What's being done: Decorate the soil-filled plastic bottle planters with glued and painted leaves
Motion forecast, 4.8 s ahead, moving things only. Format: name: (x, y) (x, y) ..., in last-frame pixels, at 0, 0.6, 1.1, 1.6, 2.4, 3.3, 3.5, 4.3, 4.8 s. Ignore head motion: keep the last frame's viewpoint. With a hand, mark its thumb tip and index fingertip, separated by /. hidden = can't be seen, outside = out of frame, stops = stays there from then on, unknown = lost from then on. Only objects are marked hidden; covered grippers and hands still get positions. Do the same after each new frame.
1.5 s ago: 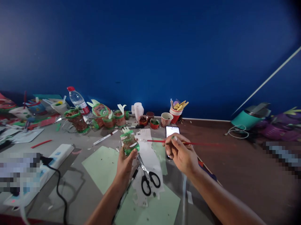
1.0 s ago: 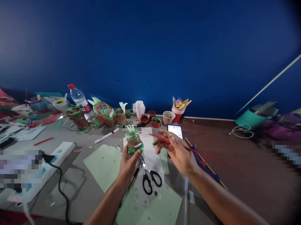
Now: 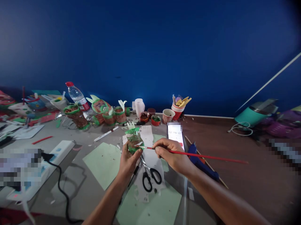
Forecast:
long red paintbrush: (190, 154) (194, 160) (195, 159) (196, 155) (198, 150) (197, 155) (199, 151) (196, 156) (193, 158)

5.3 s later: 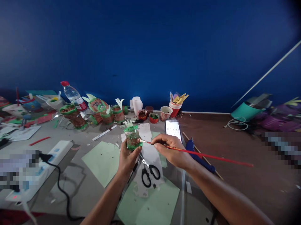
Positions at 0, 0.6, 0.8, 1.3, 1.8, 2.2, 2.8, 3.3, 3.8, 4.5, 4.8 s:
long red paintbrush: (194, 153) (193, 151) (193, 149) (191, 150) (190, 150) (189, 150) (192, 146) (192, 145) (192, 144) (191, 146) (190, 147)
right hand: (154, 146)/(150, 147) (155, 145)/(151, 146) (156, 144)/(152, 145) (155, 145)/(151, 146) (154, 146)/(150, 147) (154, 146)/(150, 147) (155, 143)/(152, 144) (156, 142)/(152, 142) (156, 140)/(153, 142) (155, 143)/(152, 144) (155, 144)/(151, 145)

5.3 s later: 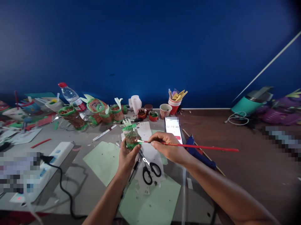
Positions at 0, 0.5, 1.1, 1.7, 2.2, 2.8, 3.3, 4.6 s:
small green-trimmed bottle planter: (132, 136) (133, 136) (133, 137) (132, 136) (133, 136) (132, 136) (134, 135) (93, 129)
long red paintbrush: (187, 146) (187, 146) (188, 144) (189, 141) (191, 139) (199, 136) (210, 137) (204, 136)
left hand: (141, 144)/(134, 137) (142, 145)/(135, 138) (140, 144)/(134, 138) (140, 144)/(135, 137) (140, 143)/(135, 136) (137, 142)/(134, 136) (137, 140)/(133, 136) (100, 135)/(93, 129)
right hand: (153, 144)/(149, 145) (152, 144)/(149, 145) (154, 143)/(150, 143) (155, 140)/(151, 141) (156, 137)/(153, 138) (161, 132)/(157, 133) (168, 129)/(163, 131) (163, 130)/(160, 132)

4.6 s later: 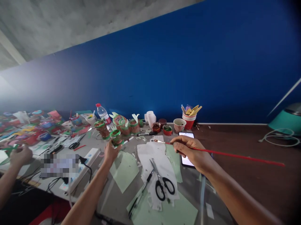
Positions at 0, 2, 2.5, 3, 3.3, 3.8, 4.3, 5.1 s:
long red paintbrush: (214, 152) (208, 150) (209, 150) (212, 151) (208, 156) (205, 155) (196, 158) (187, 150)
left hand: (120, 144)/(116, 139) (118, 139)/(114, 137) (120, 141)/(116, 139) (115, 142)/(116, 141) (136, 157)/(138, 160) (141, 148)/(141, 146) (134, 145)/(135, 147) (136, 149)/(138, 149)
right hand: (173, 143)/(170, 145) (171, 143)/(169, 146) (171, 143)/(169, 146) (171, 143)/(169, 146) (168, 147)/(165, 149) (168, 146)/(166, 148) (166, 148)/(164, 145) (171, 141)/(170, 137)

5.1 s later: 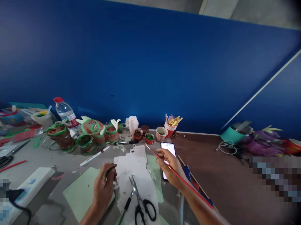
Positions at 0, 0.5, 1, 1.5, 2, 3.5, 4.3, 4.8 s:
long red paintbrush: (176, 174) (164, 158) (150, 144) (152, 139) (148, 122) (145, 118) stops
bottle planter with pale paper leaves: (112, 133) (112, 133) (112, 133) (112, 133) (112, 133) (112, 133) (128, 157) (129, 167)
left hand: (114, 169)/(116, 168) (116, 171)/(120, 171) (116, 172)/(119, 172) (116, 172)/(119, 172) (116, 172)/(119, 172) (113, 173)/(118, 172) (112, 170)/(113, 162) (125, 179)/(128, 163)
right hand: (158, 159)/(155, 152) (152, 150)/(149, 143) (144, 141)/(141, 138) (143, 136)/(141, 138) (141, 121)/(143, 128) (110, 138)/(108, 134) (137, 149)/(134, 150) (137, 158)/(133, 152)

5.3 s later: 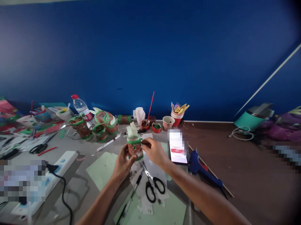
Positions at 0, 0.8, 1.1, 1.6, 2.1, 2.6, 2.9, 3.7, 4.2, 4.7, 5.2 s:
left hand: (136, 155)/(131, 144) (131, 151)/(127, 142) (132, 152)/(126, 143) (131, 152)/(126, 143) (132, 152)/(127, 143) (137, 154)/(130, 145) stops
right hand: (142, 146)/(140, 145) (142, 146)/(144, 148) (144, 144)/(145, 145) (147, 147)/(143, 147) (148, 146)/(144, 146) (141, 148)/(134, 145) (140, 149)/(136, 149) (141, 150)/(135, 148) (142, 148)/(136, 147) (142, 149)/(137, 151) (142, 151)/(135, 148)

